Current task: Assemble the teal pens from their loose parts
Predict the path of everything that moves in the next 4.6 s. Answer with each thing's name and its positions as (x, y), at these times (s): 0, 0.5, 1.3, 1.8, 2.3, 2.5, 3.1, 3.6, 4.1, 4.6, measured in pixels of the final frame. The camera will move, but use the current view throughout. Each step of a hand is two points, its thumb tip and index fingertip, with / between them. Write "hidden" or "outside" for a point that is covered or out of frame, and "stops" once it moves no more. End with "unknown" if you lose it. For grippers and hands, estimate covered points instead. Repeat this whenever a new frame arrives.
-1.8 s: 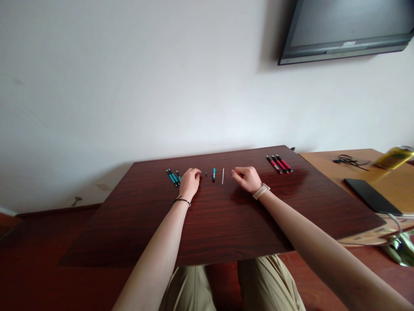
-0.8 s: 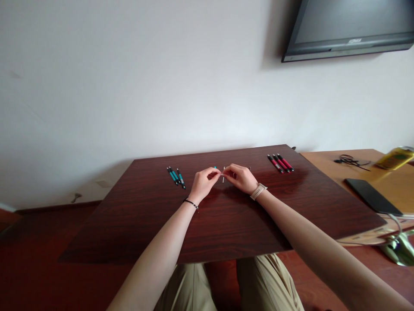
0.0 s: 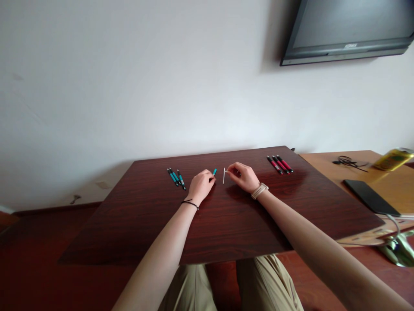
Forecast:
teal pen barrel: (214, 174) (216, 175) (220, 173) (221, 171) (218, 169) (214, 167) (212, 166) (209, 165) stops
white ink refill: (224, 175) (224, 175) (224, 175) (224, 175) (224, 175) (224, 175) (222, 178) (220, 185) (222, 192) (220, 189)
left hand: (214, 179)/(216, 182) (210, 178)/(211, 177) (214, 176)/(216, 175) (215, 175)/(216, 174) (218, 176)/(219, 173) (217, 173)/(217, 171) (216, 171)/(215, 170) (213, 170)/(213, 168) (211, 169)/(210, 168) (209, 169)/(210, 167)
right hand: (228, 173)/(229, 173) (229, 172)/(230, 173) (231, 170)/(231, 171) (231, 170)/(228, 169) (228, 175)/(221, 162) (228, 178)/(223, 177) (226, 181)/(223, 177) (231, 183)/(225, 182) (234, 190)/(227, 190) (231, 188)/(224, 186)

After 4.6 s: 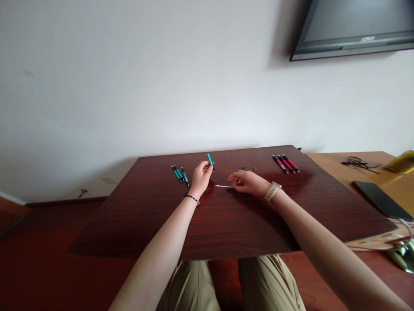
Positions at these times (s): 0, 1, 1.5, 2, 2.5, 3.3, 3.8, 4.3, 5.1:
teal pen barrel: (211, 162) (233, 177) (230, 173) (229, 172) (231, 171) (236, 170) (232, 173) stops
white ink refill: (224, 187) (236, 157) (238, 158) (237, 157) (234, 160) (237, 157) (231, 161) hidden hidden
small dark pen end cap: hidden (211, 171) (211, 171) (211, 171) (211, 171) (211, 171) hidden hidden (224, 175)
left hand: (214, 166)/(214, 165) (230, 184)/(232, 183) (227, 180)/(229, 179) (227, 180)/(229, 178) (215, 174)/(221, 170) (209, 174)/(215, 169) (211, 174)/(216, 175) (213, 175)/(218, 173) (220, 180)/(226, 176)
right hand: (235, 186)/(228, 184) (238, 163)/(236, 160) (237, 166)/(235, 159) (231, 170)/(228, 165) (231, 170)/(228, 165) (236, 165)/(237, 155) (231, 170)/(230, 159) (231, 170)/(232, 163) (232, 169)/(232, 162)

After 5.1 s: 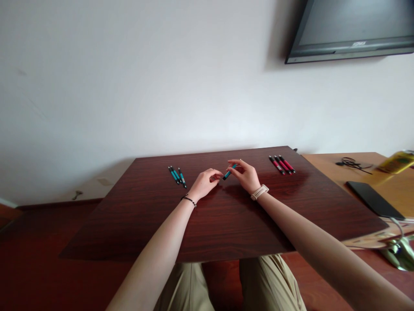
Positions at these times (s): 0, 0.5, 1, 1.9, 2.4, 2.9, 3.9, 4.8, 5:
left hand: (217, 181)/(223, 177) (221, 181)/(224, 177) (219, 176)/(219, 171) (221, 177)/(221, 174) (221, 176)/(221, 174) (219, 175)/(219, 173) (220, 175)/(220, 173) (218, 172)/(218, 176) (217, 171)/(218, 177)
right hand: (229, 170)/(229, 163) (230, 169)/(229, 162) (230, 170)/(229, 163) (226, 175)/(226, 162) (228, 172)/(232, 153) (229, 171)/(234, 152) (230, 168)/(229, 167) (231, 167)/(228, 162) (231, 167)/(228, 162)

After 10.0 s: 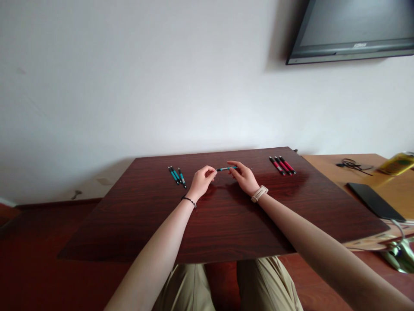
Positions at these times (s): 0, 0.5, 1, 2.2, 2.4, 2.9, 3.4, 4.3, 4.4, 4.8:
white ink refill: hidden hidden hidden hidden hidden hidden hidden (241, 164) (237, 162) (230, 157)
small dark pen end cap: (217, 170) (217, 169) (217, 171) (218, 171) (217, 172) (218, 172) (219, 172) (221, 177) stops
left hand: (216, 172)/(216, 174) (216, 172)/(216, 174) (216, 173)/(216, 175) (217, 173)/(217, 174) (217, 173)/(216, 175) (218, 174)/(217, 176) (219, 175)/(220, 175) (221, 180)/(222, 179) stops

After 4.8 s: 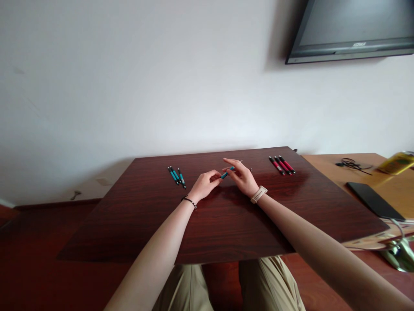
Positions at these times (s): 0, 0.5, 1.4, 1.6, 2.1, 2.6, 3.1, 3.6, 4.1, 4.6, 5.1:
teal pen barrel: (228, 173) (218, 161) (218, 162) (219, 164) (222, 166) stops
white ink refill: (230, 157) (222, 151) (224, 151) (226, 153) (230, 156) (230, 157) (231, 157) (231, 157) stops
left hand: (222, 180)/(223, 180) (216, 170)/(214, 171) (215, 171)/(214, 171) (217, 173)/(216, 173) (218, 175)/(217, 174) stops
right hand: (229, 171)/(225, 160) (256, 162)/(250, 152) (247, 171)/(242, 163) (242, 171)/(236, 165) (234, 174)/(233, 173) (233, 175)/(234, 174) (233, 175)/(234, 174) (234, 175)/(234, 175) (223, 186)/(215, 181) (222, 190)/(215, 188) (225, 186)/(220, 183)

